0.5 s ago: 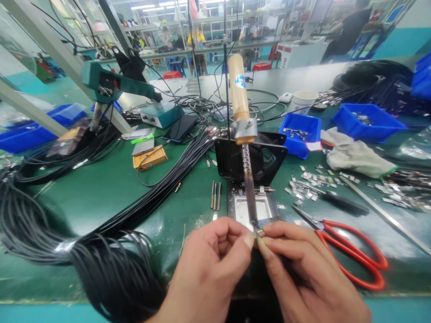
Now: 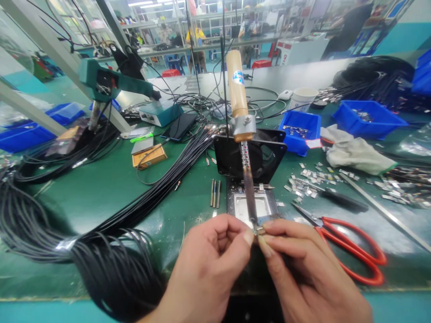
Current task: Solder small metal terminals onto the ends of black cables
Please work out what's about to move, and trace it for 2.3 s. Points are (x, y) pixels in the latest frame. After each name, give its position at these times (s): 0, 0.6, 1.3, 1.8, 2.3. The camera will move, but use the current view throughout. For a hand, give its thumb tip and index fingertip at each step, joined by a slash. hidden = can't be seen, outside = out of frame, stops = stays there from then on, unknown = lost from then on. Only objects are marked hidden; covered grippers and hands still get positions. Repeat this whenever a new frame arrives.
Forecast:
black cable with metal connector: (258, 232) (257, 231) (257, 231) (257, 232) (256, 248)
left hand: (257, 228)/(256, 248) (256, 227)/(256, 246) (257, 227)/(256, 246) (255, 227)/(254, 246) (257, 245)/(247, 261)
right hand: (268, 249)/(264, 248) (268, 247)/(263, 246) (268, 247)/(263, 246) (269, 250)/(264, 251) (270, 265)/(266, 268)

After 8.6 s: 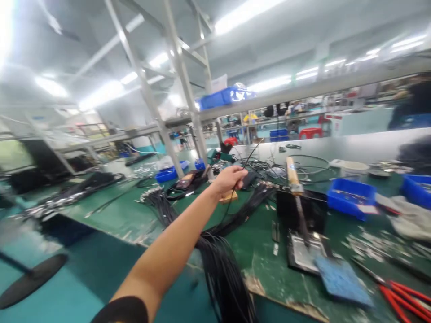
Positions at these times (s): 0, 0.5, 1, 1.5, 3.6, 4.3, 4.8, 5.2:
black cable with metal connector: (236, 182) (268, 226) outside outside (321, 272) (313, 252) (312, 249) (312, 247)

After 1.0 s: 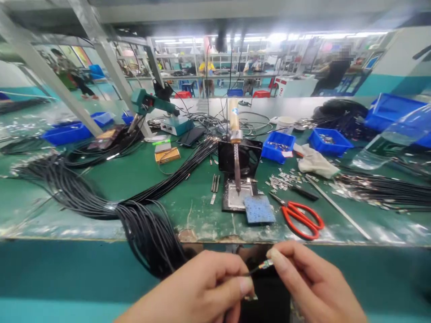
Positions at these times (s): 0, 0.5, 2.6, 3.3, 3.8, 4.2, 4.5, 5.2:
black cable with metal connector: (256, 269) (270, 264) (244, 222) (241, 205) (241, 203) (240, 202) (238, 199) (239, 198)
left hand: (255, 280)/(248, 305) (268, 263)/(259, 284) (245, 219)/(237, 227) (240, 201)/(234, 210) (240, 199)/(233, 209) (239, 198)/(234, 206) (239, 197)/(233, 205) (239, 194)/(230, 201)
right hand: (269, 254)/(266, 268) (274, 249)/(276, 275) unknown

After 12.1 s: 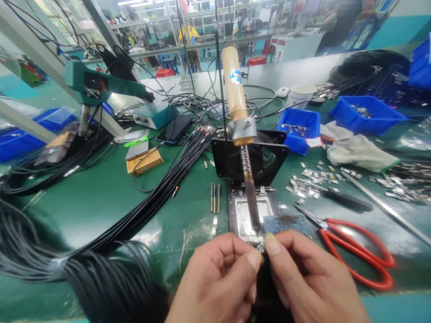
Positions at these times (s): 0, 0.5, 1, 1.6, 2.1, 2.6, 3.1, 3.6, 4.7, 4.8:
black cable with metal connector: (260, 249) (268, 273) hidden hidden hidden hidden hidden hidden hidden hidden
black cable with metal connector: hidden hidden hidden (121, 203) (180, 267) outside outside outside outside outside
left hand: (268, 247)/(257, 272) (273, 277)/(264, 298) (224, 319)/(228, 287) (145, 192)/(140, 188) unknown
right hand: (266, 240)/(265, 266) (276, 269)/(268, 284) unknown

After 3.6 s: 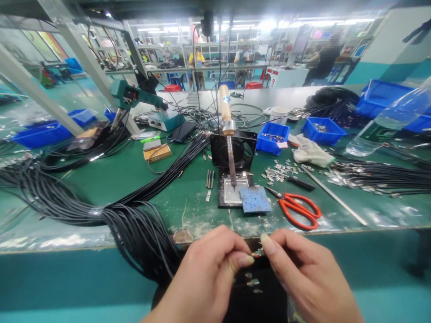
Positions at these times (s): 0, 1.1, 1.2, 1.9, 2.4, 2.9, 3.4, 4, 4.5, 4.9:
black cable with metal connector: (255, 255) (252, 250) (252, 250) (250, 245) (246, 240) (244, 226) (239, 211) (237, 203) (235, 198) (236, 196)
left hand: (247, 249)/(249, 270) (252, 248)/(252, 264) (252, 247)/(251, 264) (249, 239)/(240, 247) (246, 234)/(235, 245) (244, 219)/(236, 229) (238, 207)/(233, 216) (236, 200)/(231, 209) (234, 196)/(230, 204) (233, 194)/(230, 202)
right hand: (260, 241)/(267, 267) (253, 242)/(260, 265) (253, 242)/(260, 265) (249, 241)/(256, 260) (252, 231)/(253, 248) (253, 235)/(248, 235) (248, 222)/(247, 221) (244, 217)/(241, 214) (243, 213)/(240, 209) (242, 208)/(240, 205)

